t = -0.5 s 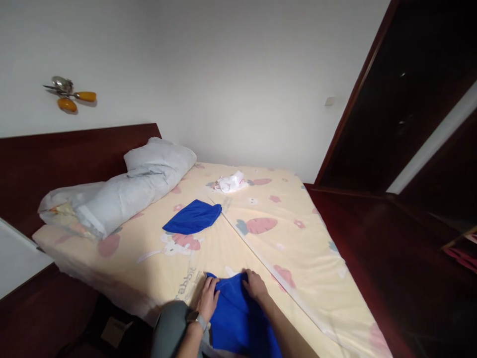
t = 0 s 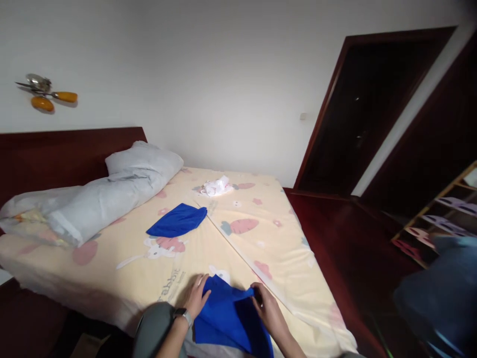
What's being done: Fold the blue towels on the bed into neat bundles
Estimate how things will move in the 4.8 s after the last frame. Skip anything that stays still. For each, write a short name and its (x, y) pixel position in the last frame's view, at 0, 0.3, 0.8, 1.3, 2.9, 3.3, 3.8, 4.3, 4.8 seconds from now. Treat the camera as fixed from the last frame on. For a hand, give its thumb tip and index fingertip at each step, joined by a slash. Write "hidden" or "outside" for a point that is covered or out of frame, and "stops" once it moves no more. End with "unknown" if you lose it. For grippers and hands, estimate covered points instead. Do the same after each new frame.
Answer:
bright blue towel: (230, 317) (229, 323) (254, 335) (268, 304) (251, 266) stops
left hand: (206, 288)/(208, 276) (208, 289)/(213, 282) (190, 302)/(190, 295) (217, 241)/(211, 243) (220, 308)/(217, 314) (221, 302)/(219, 308) (217, 304)/(218, 309) stops
right hand: (252, 295)/(250, 288) (252, 317)/(248, 313) unknown

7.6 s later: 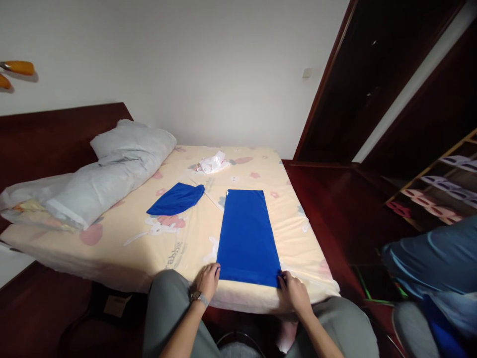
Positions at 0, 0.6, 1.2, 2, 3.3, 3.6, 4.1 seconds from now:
bright blue towel: (247, 236) (247, 236) (246, 231) (247, 238) (247, 243) stops
left hand: (218, 268)/(221, 266) (217, 280)/(227, 271) (220, 263)/(221, 263) (215, 265)/(218, 263) (217, 269)/(217, 272) (216, 269)/(216, 266) (216, 282)/(221, 272)
right hand: (281, 276)/(280, 276) (279, 290)/(271, 275) (278, 271)/(276, 269) (278, 275)/(277, 272) (279, 275)/(277, 277) (279, 274)/(278, 272) (279, 286)/(272, 274)

